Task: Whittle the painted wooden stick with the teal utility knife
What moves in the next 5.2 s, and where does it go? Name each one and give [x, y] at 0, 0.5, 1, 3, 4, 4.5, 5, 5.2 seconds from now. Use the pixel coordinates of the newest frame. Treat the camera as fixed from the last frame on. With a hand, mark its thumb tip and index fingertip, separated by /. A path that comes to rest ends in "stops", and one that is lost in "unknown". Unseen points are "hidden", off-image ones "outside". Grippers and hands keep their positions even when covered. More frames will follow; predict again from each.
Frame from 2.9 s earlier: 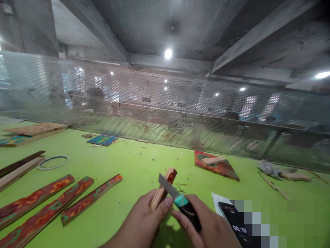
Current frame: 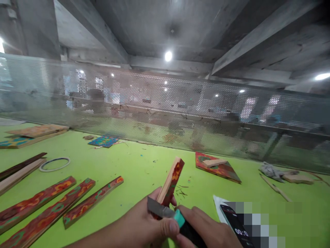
short painted wooden stick: [169, 189] [168, 191] [167, 192] [165, 194] [163, 191] [166, 195] [165, 191] [165, 192]
teal and black utility knife: hidden hidden [185, 204] [179, 210] [186, 202] [178, 220] [179, 211] [181, 206]
left hand: [184, 224]/[178, 206] [184, 218]/[177, 206] [182, 217]/[177, 207] [183, 215]/[176, 194] [180, 209]/[176, 198] [184, 231]/[173, 203] [183, 212]/[170, 206] [181, 203]/[172, 201]

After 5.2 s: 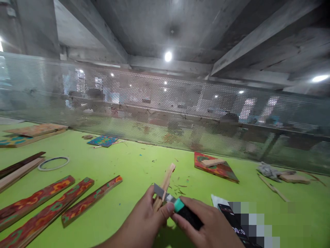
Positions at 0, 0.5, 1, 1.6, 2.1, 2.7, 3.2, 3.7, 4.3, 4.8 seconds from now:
short painted wooden stick: [163, 191] [163, 194] [165, 196] [164, 197] [161, 196] [157, 201] [157, 199] [161, 197] [161, 196] [158, 197]
teal and black utility knife: [178, 205] [176, 208] [178, 212] [176, 215] [177, 205] [189, 187] [190, 188] [181, 203] [177, 212] [180, 201]
left hand: [179, 202]/[170, 200] [174, 205]/[170, 204] [178, 214]/[169, 213] [181, 223]/[167, 209] [176, 202]/[173, 192] [170, 205]/[161, 188] [171, 200]/[159, 186] [180, 211]/[174, 194] [179, 208]/[169, 200] [176, 200]/[170, 197]
right hand: [176, 214]/[173, 209] [171, 218]/[171, 220] [171, 223]/[170, 225] [174, 224]/[172, 221] [174, 215]/[173, 204] [195, 198]/[186, 184] [188, 199]/[187, 191] [179, 216]/[171, 213] [178, 226]/[170, 217] [180, 208]/[175, 206]

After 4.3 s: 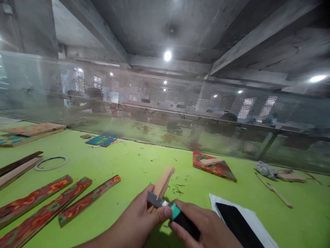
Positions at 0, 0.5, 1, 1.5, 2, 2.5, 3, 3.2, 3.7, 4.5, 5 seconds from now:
short painted wooden stick: [158, 195] [155, 196] [158, 198] [157, 202] [157, 204] [154, 201] [153, 200] [155, 202] [158, 200] [156, 191] [155, 186]
teal and black utility knife: [175, 211] [178, 200] [190, 185] [183, 195] [178, 215] [176, 206] [178, 196] [185, 185] [188, 186] [180, 198] [174, 207]
left hand: [176, 207]/[167, 199] [173, 199]/[167, 196] [172, 198]/[170, 201] [172, 210]/[168, 195] [178, 221]/[170, 204] [175, 204]/[165, 198] [175, 196]/[171, 194] [175, 200]/[172, 203] [171, 197]/[167, 192] [172, 203]/[168, 236] [156, 175]/[160, 180]
right hand: [176, 225]/[168, 216] [178, 207]/[173, 205] [185, 190]/[184, 189] [181, 204]/[178, 206] [174, 228]/[172, 227] [177, 216]/[171, 212] [175, 206]/[172, 198] [184, 191]/[182, 190] [181, 191]/[180, 191] unknown

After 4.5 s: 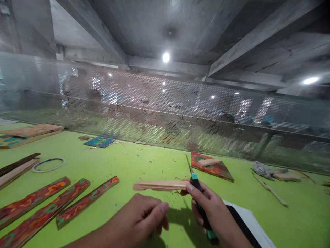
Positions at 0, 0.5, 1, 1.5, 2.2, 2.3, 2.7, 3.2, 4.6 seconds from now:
short painted wooden stick: [155, 192] [154, 187] [154, 197] [161, 199] [156, 198] [156, 198] [154, 193] [154, 196] [159, 207]
teal and black utility knife: [178, 198] [172, 207] [179, 199] [172, 215] [186, 185] [205, 174] [188, 186] [187, 190] [195, 179]
left hand: [170, 203]/[166, 236] [154, 176]/[158, 181] [159, 192]/[164, 194] [176, 217]/[174, 217] [174, 202]/[168, 213] [171, 201]/[167, 213] [167, 194]/[161, 205] [166, 195]/[163, 184] [175, 208]/[173, 208]

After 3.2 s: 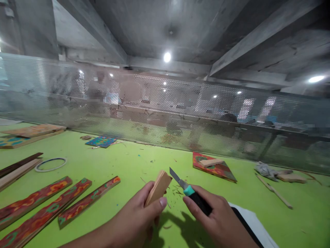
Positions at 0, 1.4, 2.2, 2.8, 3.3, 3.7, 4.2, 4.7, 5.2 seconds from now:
short painted wooden stick: [155, 196] [160, 208] [155, 207] [157, 204] [156, 201] [154, 204] [150, 204] [155, 205] [154, 207]
teal and black utility knife: [189, 191] [197, 180] [185, 201] [177, 215] [176, 204] [194, 178] [190, 190] [180, 214] [179, 211]
left hand: [168, 196]/[164, 184] [177, 209]/[175, 208] [175, 214]/[171, 196] [175, 215]/[165, 191] [175, 196]/[173, 190] [174, 199]/[175, 201] [173, 201]/[167, 200] [179, 224]/[168, 197] [179, 216]/[170, 202]
right hand: [183, 197]/[183, 202] [190, 185]/[189, 185] [182, 209]/[179, 208] [176, 229]/[168, 214] [174, 214]/[169, 205] [186, 189]/[186, 185] [183, 197]/[181, 193] [174, 225]/[174, 221] [177, 222]/[171, 209]

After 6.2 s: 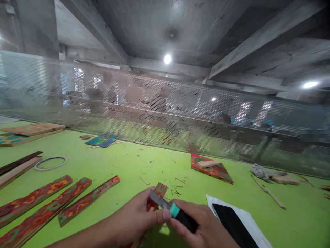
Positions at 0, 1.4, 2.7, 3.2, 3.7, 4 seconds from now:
short painted wooden stick: [153, 203] [152, 201] hidden [142, 195] [144, 196] [146, 197]
teal and black utility knife: [175, 210] [171, 208] hidden [181, 206] [178, 206] [181, 201]
left hand: [175, 213]/[167, 209] [172, 199]/[165, 201] unknown

